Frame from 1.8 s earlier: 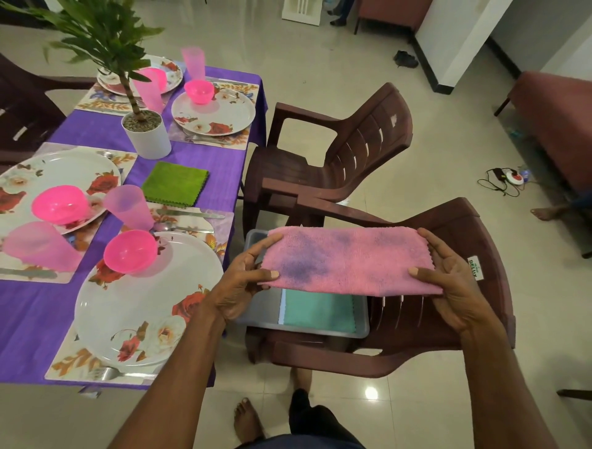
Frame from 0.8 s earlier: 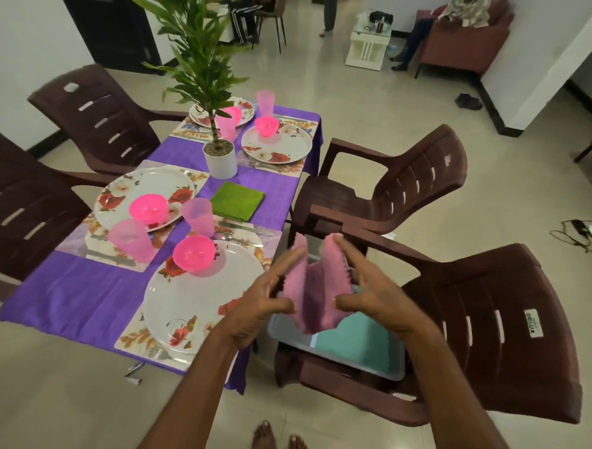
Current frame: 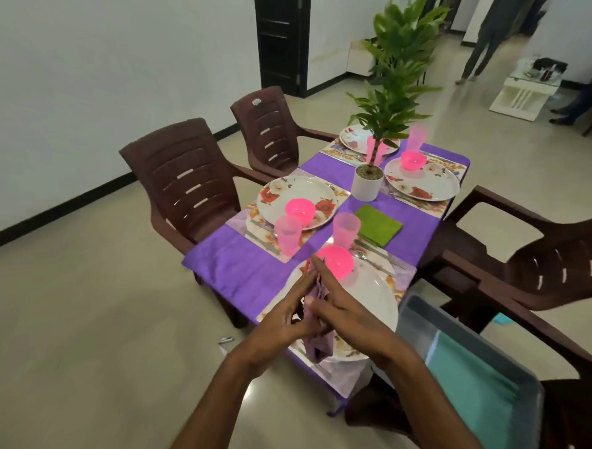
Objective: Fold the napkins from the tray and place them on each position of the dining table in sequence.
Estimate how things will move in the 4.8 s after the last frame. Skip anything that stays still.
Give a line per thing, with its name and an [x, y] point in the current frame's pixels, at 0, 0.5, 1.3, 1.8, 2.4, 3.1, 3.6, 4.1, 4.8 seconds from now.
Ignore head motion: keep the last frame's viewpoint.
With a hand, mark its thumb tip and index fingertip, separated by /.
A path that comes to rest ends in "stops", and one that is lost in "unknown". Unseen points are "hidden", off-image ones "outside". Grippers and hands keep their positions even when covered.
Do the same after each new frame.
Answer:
pink cloth napkin: [317, 315] [222, 277] [245, 264] [249, 264] [245, 266] [243, 264] [242, 263] [246, 268] [245, 268]
left hand: [327, 318]/[316, 266] [212, 272]/[223, 242] [227, 265]/[242, 245] [227, 265]/[248, 244] [225, 269]/[246, 244] [225, 271]/[246, 243] [226, 270]/[246, 242] [227, 274]/[248, 246] [237, 258]/[246, 244]
right hand: [300, 294]/[306, 253] [227, 271]/[229, 288] [247, 279]/[261, 257] [247, 282]/[270, 272] [241, 280]/[264, 274] [231, 262]/[260, 269] [225, 254]/[262, 268] [243, 284]/[262, 271] [250, 281]/[269, 271]

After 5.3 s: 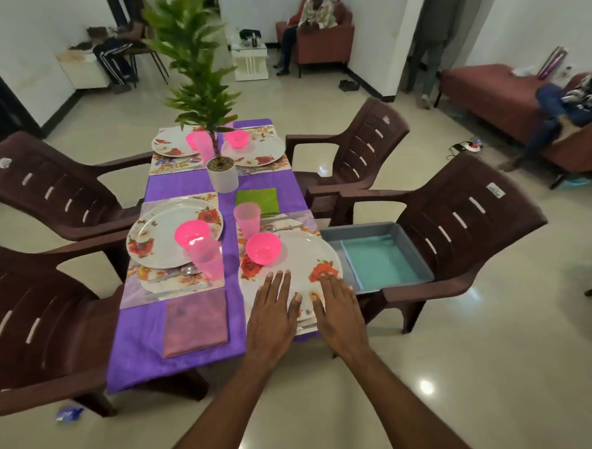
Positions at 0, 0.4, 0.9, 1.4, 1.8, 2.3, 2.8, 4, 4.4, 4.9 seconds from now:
teal cloth napkin: [379, 262] [379, 262] [379, 262] [379, 262] [379, 262] [380, 258] [384, 251] [405, 194] [414, 180] [423, 172]
left hand: [296, 295]/[286, 271] [380, 282]/[366, 263] [391, 249]/[381, 247] [369, 265]/[367, 267] [355, 261]/[353, 260] [360, 260]/[361, 261] [370, 241]/[369, 244] [379, 194]/[374, 189] [377, 189]/[374, 183] [368, 160]/[372, 170]
right hand: [317, 295]/[322, 273] [399, 287]/[401, 270] [426, 249]/[426, 244] [409, 258]/[406, 257] [396, 264]/[393, 261] [396, 260]/[394, 259] [397, 259]/[391, 251] [431, 187]/[427, 182] [443, 167]/[439, 164] [451, 147]/[449, 151]

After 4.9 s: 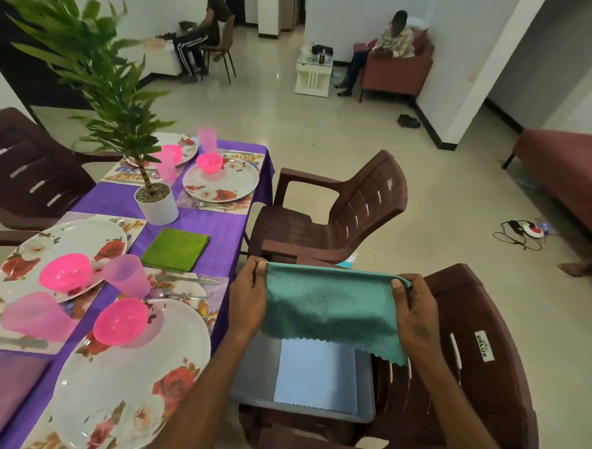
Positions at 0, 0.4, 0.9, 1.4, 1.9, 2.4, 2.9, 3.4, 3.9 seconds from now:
teal cloth napkin: [331, 307] [318, 306] [312, 308] [306, 305] [314, 303] [319, 297] [317, 304] [314, 324] [302, 354]
left hand: [261, 261]/[265, 276] [265, 266]/[269, 273] [274, 273]/[279, 263] [259, 270]/[263, 256] [265, 281]/[262, 269] [261, 292]/[271, 264] [262, 300]/[271, 262] [303, 341]/[317, 277] [317, 337]/[290, 283]
right hand: [394, 281]/[389, 285] [383, 279]/[374, 289] [364, 297]/[357, 298] [375, 297]/[370, 297] [369, 305]/[366, 288] [374, 320]/[374, 289] [371, 340]/[376, 285] [319, 351]/[327, 280] [302, 358]/[315, 296]

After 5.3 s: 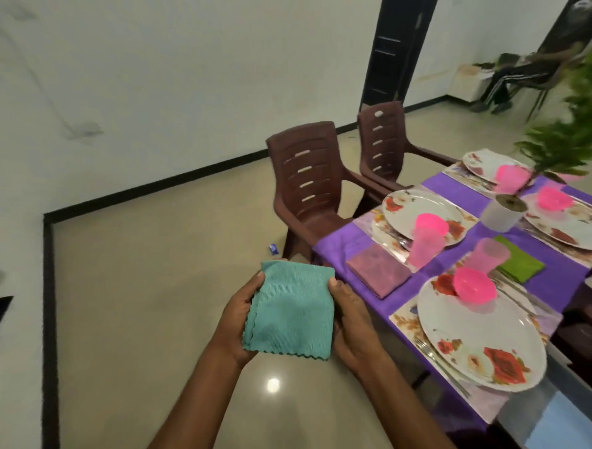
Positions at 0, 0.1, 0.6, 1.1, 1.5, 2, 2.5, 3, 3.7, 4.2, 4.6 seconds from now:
teal cloth napkin: [292, 310] [272, 298] [212, 210] [204, 151] [209, 110] [276, 71] [331, 61] [365, 58] [448, 66] [488, 78] [508, 92]
left hand: [266, 278]/[290, 277] [242, 266]/[263, 265] [190, 194]/[207, 205] [185, 139]/[194, 148] [203, 100]/[207, 109] [274, 60]/[278, 68] [334, 59]/[337, 62] [372, 53]/[372, 57] [458, 60]/[461, 62] [503, 78]/[503, 82] [523, 96]/[530, 105]
right hand: [329, 283]/[315, 280] [301, 265]/[289, 265] [214, 177]/[213, 183] [206, 120]/[207, 125] [217, 85]/[218, 91] [287, 56]/[285, 60] [341, 48]/[339, 55] [374, 53]/[369, 56] [457, 64]/[453, 67] [485, 74]/[492, 78] [505, 97]/[516, 90]

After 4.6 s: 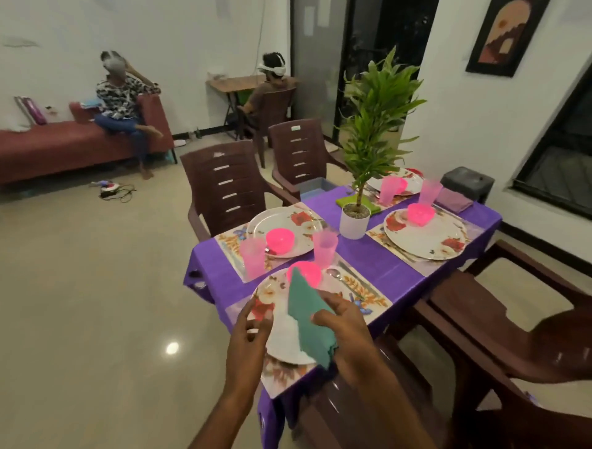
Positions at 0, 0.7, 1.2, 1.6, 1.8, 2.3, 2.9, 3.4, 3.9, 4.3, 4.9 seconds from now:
teal cloth napkin: [310, 317] [349, 262] [375, 234] [363, 249] [360, 255] [361, 256] [370, 258] stops
left hand: [270, 307]/[261, 294] [344, 223]/[346, 229] [366, 220]/[371, 206] [344, 240]/[358, 237] [339, 247]/[355, 242] [340, 252]/[355, 241] [345, 221]/[347, 223] [291, 196]/[296, 191] [167, 188]/[166, 178] [97, 175]/[95, 166] [99, 146]/[97, 140]
right hand: [314, 318]/[304, 295] [359, 254]/[363, 252] [380, 237]/[393, 229] [369, 256]/[381, 245] [366, 265]/[378, 253] [364, 266]/[375, 256] [367, 259]/[382, 257] [304, 202]/[319, 197] [184, 188]/[196, 178] [123, 176]/[137, 169] [119, 147]/[130, 142]

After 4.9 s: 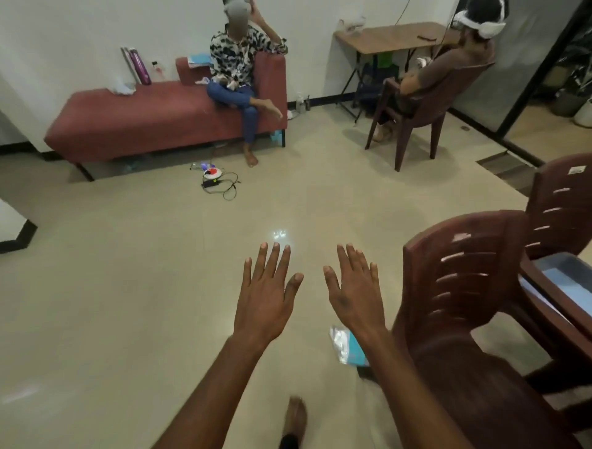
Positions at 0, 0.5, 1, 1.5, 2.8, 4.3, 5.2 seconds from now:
left hand: [298, 268]/[286, 238] [340, 144]/[336, 129] [416, 100]/[421, 91] [514, 91]/[522, 85] outside outside outside
right hand: [330, 260]/[342, 238] [362, 144]/[374, 133] [432, 110]/[449, 105] [539, 99]/[559, 98] outside [560, 267]/[551, 272] [542, 271]/[545, 276]

